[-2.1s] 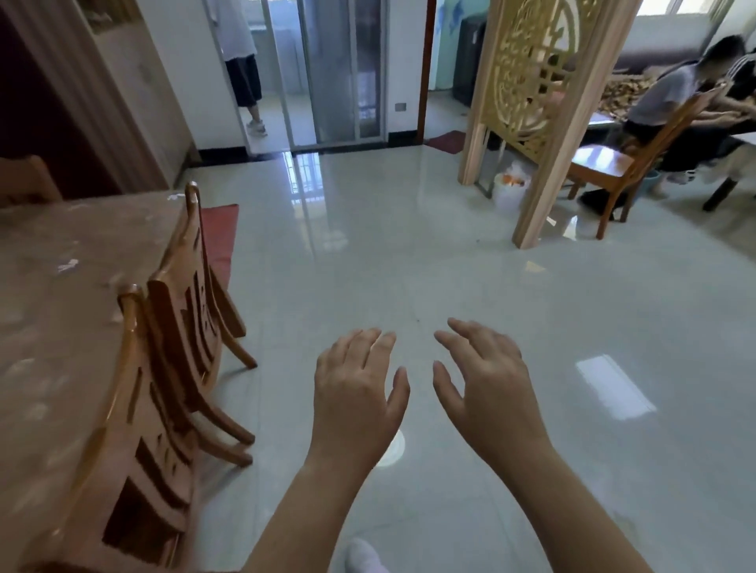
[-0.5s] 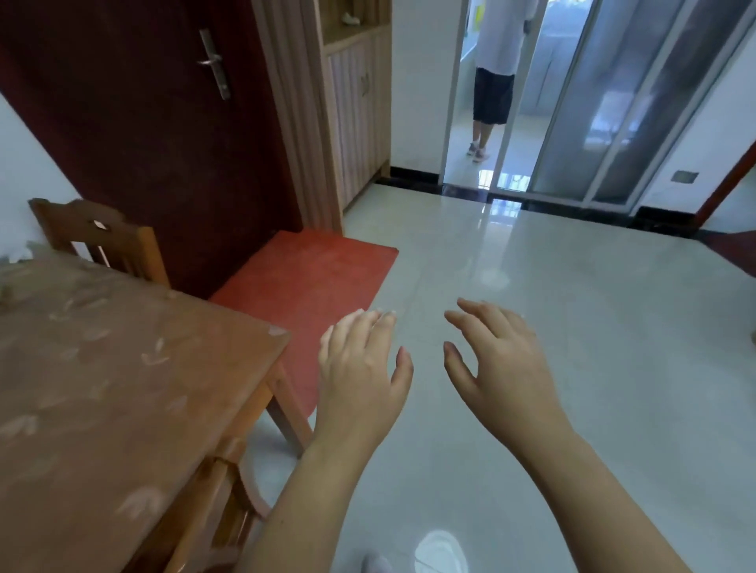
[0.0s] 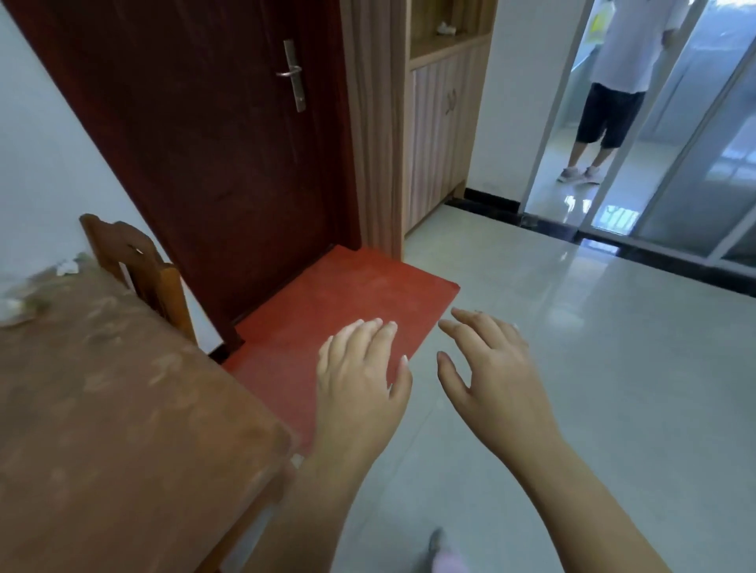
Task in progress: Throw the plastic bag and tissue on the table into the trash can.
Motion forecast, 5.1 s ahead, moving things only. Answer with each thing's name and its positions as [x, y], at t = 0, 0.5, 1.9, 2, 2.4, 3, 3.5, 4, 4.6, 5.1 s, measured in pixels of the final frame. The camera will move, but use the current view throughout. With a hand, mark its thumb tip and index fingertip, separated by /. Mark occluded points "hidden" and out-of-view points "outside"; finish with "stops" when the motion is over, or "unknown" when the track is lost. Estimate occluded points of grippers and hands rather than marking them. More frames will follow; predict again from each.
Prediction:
translucent white plastic bag with scraps: [14, 310] [14, 310] [14, 310] [14, 310] [14, 310] [14, 310] [14, 310] [10, 306] [22, 319] [34, 316]
left hand: [399, 356]/[390, 325] [363, 221]/[350, 210] [165, 142]/[150, 143] [150, 145]/[134, 147] [65, 168]/[48, 167] [13, 218]/outside outside [4, 270]/outside [18, 291]/outside [18, 295]/[14, 301]
right hand: [445, 349]/[443, 326] [391, 213]/[385, 200] [179, 136]/[169, 132] [162, 137]/[154, 137] [70, 153]/[60, 158] [23, 200]/[16, 208] [38, 243]/[25, 251] [67, 267]/[49, 273] [74, 271]/[61, 276] [69, 272]/[59, 274]

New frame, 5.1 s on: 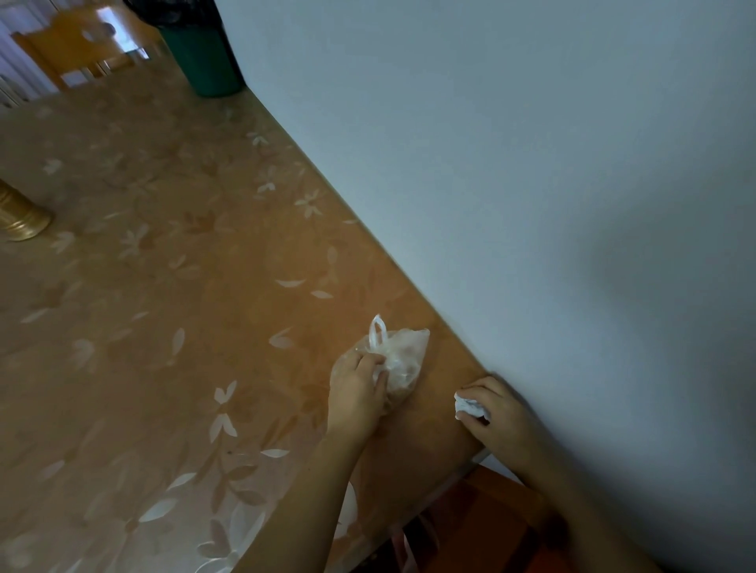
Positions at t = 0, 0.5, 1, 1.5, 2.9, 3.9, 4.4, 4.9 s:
translucent white plastic bag with scraps: [395, 363] [394, 364] [375, 360] [270, 426] hidden hidden hidden hidden
crumpled white tissue: [470, 406] [473, 391] [463, 372] [375, 451] hidden hidden hidden hidden
left hand: [381, 369]/[381, 359] [379, 362]/[380, 361] [352, 371]/[356, 369] [211, 485]/[205, 500] unknown
right hand: [460, 412]/[458, 395] [460, 396]/[459, 378] [442, 381]/[439, 357] [350, 459]/[336, 432] unknown

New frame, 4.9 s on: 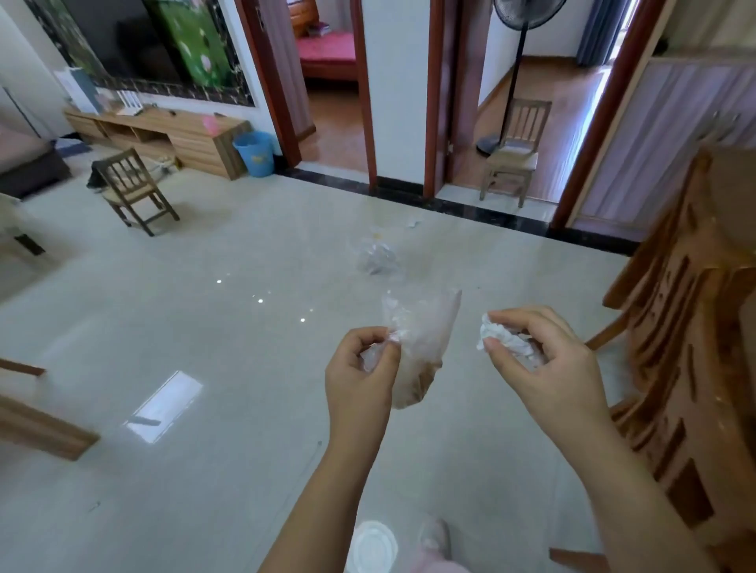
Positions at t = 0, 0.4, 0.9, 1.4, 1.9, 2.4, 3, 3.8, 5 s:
translucent white plastic bag with scraps: [415, 345] [427, 241] [400, 154] [425, 121] [504, 75] [540, 59] [591, 37] [744, 22] outside
crumpled white tissue: [509, 340] [494, 230] [442, 146] [456, 108] [536, 68] [563, 49] [609, 27] outside outside
left hand: [395, 338]/[397, 336] [410, 233]/[412, 227] [389, 149]/[389, 143] [414, 116]/[415, 109] [495, 69]/[496, 64] [532, 53]/[533, 48] [583, 34]/[585, 27] [739, 16]/[743, 9] outside
right hand: [485, 340]/[486, 321] [477, 234]/[477, 218] [431, 147]/[435, 136] [446, 108]/[451, 102] [529, 67]/[533, 62] [555, 53]/[560, 43] [602, 29]/[607, 24] outside outside

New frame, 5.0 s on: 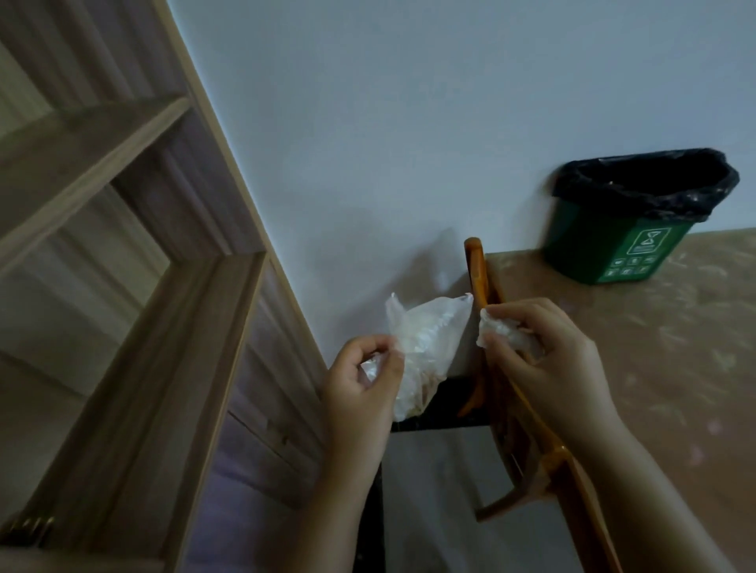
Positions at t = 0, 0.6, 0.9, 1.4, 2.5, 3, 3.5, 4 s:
translucent white plastic bag with scraps: [421, 348] [426, 212] [455, 194] [549, 123] [671, 167] [653, 170] stops
crumpled white tissue: [507, 336] [483, 209] [506, 191] [590, 160] [683, 181] [666, 166] [638, 179] hidden
left hand: [397, 351]/[399, 344] [409, 205]/[409, 197] [441, 185]/[441, 176] [539, 111]/[541, 104] [670, 151]/[674, 148] [637, 159]/[640, 142] [592, 158]/[598, 150] [591, 166]/[595, 161]
right hand: [484, 337]/[484, 314] [469, 211]/[473, 195] [493, 195]/[497, 178] [576, 161]/[583, 145] [669, 182]/[680, 165] [654, 166]/[665, 154] [626, 177]/[638, 168] [625, 188]/[640, 177]

